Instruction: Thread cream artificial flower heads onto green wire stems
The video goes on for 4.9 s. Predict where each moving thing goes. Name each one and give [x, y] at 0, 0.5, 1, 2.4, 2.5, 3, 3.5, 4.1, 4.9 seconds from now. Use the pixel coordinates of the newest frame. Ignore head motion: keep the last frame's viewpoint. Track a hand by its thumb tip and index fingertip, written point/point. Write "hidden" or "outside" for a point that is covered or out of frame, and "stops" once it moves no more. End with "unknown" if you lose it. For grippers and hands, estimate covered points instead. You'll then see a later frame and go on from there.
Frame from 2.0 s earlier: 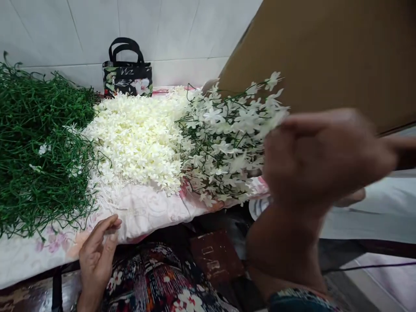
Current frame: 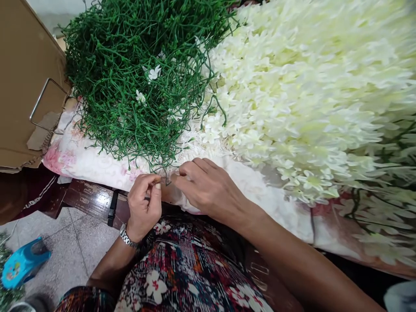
green wire stem: [166, 178] [177, 185] [174, 209] [203, 213] [204, 214] [196, 216] [194, 215] [197, 210] [193, 211]
cream flower head: hidden hidden hidden [220, 203] [219, 205] [218, 206] [223, 210] [218, 211] [213, 205]
left hand: [158, 187]/[162, 180] [179, 195]/[176, 184] [181, 197]/[185, 194] [212, 206]/[215, 209] [211, 208]/[216, 211] [214, 213]/[216, 216] [211, 215]/[215, 218] [216, 216]/[216, 218] [203, 209]/[207, 214]
right hand: [177, 182]/[176, 182] [189, 212]/[183, 207] [216, 246]/[207, 237] [223, 215]/[221, 199] [220, 213]/[219, 202] [218, 210]/[222, 215] [224, 207]/[228, 215] [219, 209]/[223, 218] [218, 220]/[225, 205]

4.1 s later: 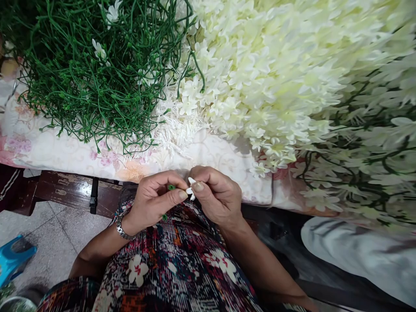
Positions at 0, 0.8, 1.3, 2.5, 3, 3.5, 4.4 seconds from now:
green wire stem: [170, 190] [167, 191] [169, 195] [162, 171] [183, 187] [189, 197] [184, 188]
cream flower head: [191, 188] [186, 182] [189, 185] [180, 168] [193, 173] [194, 178] [199, 186]
cream flower head: hidden [213, 193] [214, 192] hidden [217, 157] stops
left hand: [188, 194]/[189, 195] [177, 188]/[180, 192] [178, 192]/[182, 198] [171, 173]/[171, 176] [183, 183]/[192, 185] [179, 189]/[194, 190] [189, 187]/[201, 182]
right hand: [193, 186]/[196, 194] [191, 197]/[197, 181] [199, 192]/[196, 193] [204, 165]/[203, 166] [201, 179]/[198, 178] [198, 182]/[197, 182] [200, 188]/[198, 188]

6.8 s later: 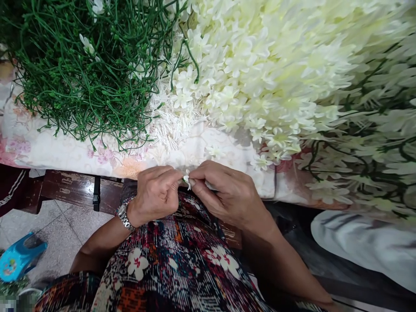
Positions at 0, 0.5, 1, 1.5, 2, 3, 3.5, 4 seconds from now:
green wire stem: [183, 182] [179, 180] [180, 180] [180, 179] [182, 179] [178, 177] [174, 178] [175, 179]
right hand: [194, 182]/[191, 185] [192, 183]/[190, 185] [193, 182]/[191, 188] [193, 180]/[191, 186] [193, 179]/[189, 183] [190, 179]/[186, 180] [191, 181]/[185, 183] [188, 181]/[182, 182]

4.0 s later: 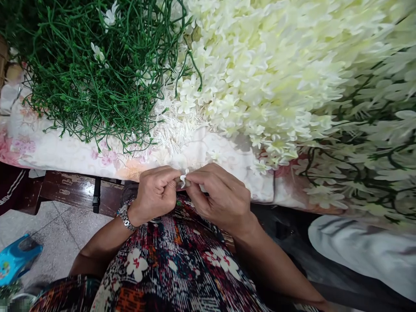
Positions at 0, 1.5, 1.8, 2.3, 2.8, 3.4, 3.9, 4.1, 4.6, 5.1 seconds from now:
green wire stem: [179, 181] [184, 184] [183, 183] [183, 181] [181, 180] [181, 179] [181, 178] [173, 186] [148, 215] [176, 197]
cream flower head: [183, 179] [189, 182] [189, 181] [188, 178] [186, 176] [185, 176] [185, 174] [181, 175] [183, 184] [184, 197]
left hand: [173, 180]/[182, 187] [176, 182]/[186, 180] [173, 182]/[184, 177] [173, 180]/[184, 176] [175, 177]/[182, 178] [172, 178]/[180, 183] [174, 176]/[180, 181] [175, 174]/[177, 183] [184, 187]/[182, 194] [185, 197]/[184, 202]
right hand: [192, 184]/[186, 185] [192, 188]/[190, 185] [193, 189]/[195, 186] [196, 182]/[195, 184] [193, 178]/[190, 179] [192, 179]/[188, 178] [191, 178]/[188, 177] [200, 183]/[200, 176] [199, 199]/[196, 183] [198, 206]/[189, 201]

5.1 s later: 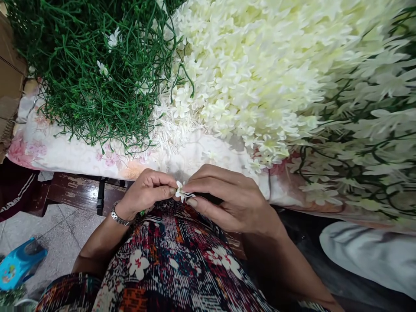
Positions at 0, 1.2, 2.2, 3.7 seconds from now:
green wire stem: [173, 192] [182, 185] [184, 187] [184, 176]
cream flower head: [180, 192] [185, 184] [190, 188] [189, 175]
left hand: [180, 192]/[181, 198] [182, 186]/[182, 199] [184, 188]/[186, 196] [180, 174]/[178, 184]
right hand: [193, 200]/[184, 194] [191, 188]/[187, 187] [192, 190]/[190, 189] [198, 176]/[192, 178]

